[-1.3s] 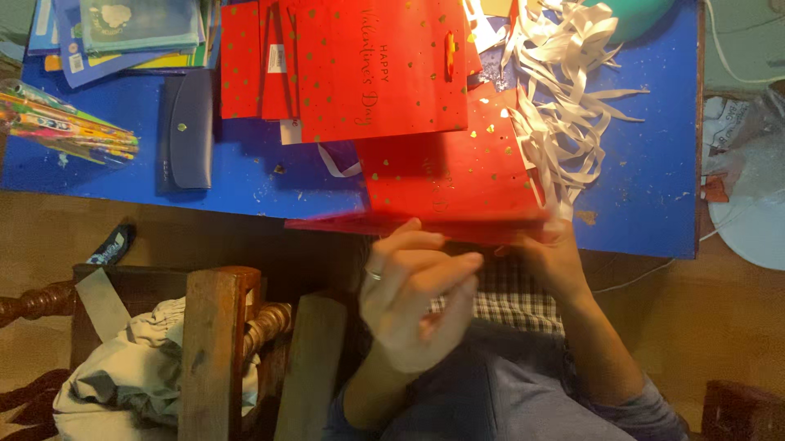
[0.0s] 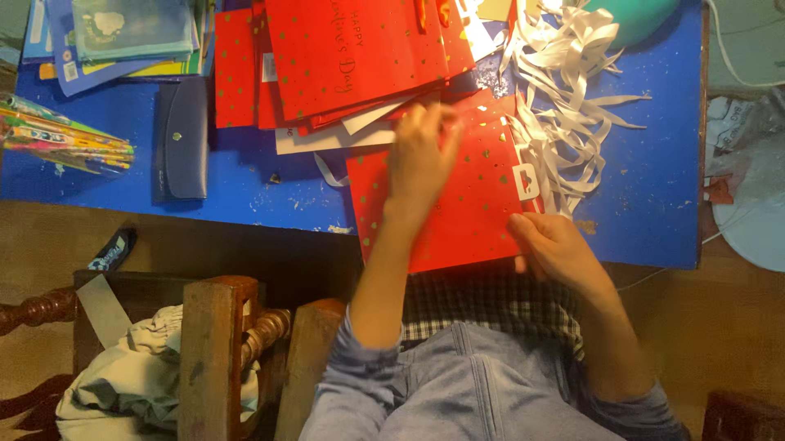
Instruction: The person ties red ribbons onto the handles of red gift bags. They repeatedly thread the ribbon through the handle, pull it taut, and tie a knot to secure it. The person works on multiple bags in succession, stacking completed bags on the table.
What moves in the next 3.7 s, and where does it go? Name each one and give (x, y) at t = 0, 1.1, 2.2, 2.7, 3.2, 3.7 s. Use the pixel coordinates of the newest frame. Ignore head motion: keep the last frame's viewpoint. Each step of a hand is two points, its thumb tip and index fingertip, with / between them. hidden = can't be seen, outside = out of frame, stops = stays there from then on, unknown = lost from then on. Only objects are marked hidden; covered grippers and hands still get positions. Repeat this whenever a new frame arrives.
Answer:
red gift bag with white hang tag: (442, 202) (428, 192) (425, 186) (423, 183) (422, 192) (423, 191)
red ribbon: hidden hidden (591, 139) (632, 110) (564, 169) (563, 165)
left hand: (459, 126)/(447, 119) (488, 215)/(469, 186) (483, 211)/(467, 194) (483, 207)/(467, 194) (472, 221)/(464, 213) (475, 219)/(471, 203)
right hand: (515, 217)/(513, 243) (500, 38)/(489, 28) (659, 70)/(650, 70) (685, 91)/(692, 79) (488, 216)/(485, 206) (491, 221)/(492, 207)

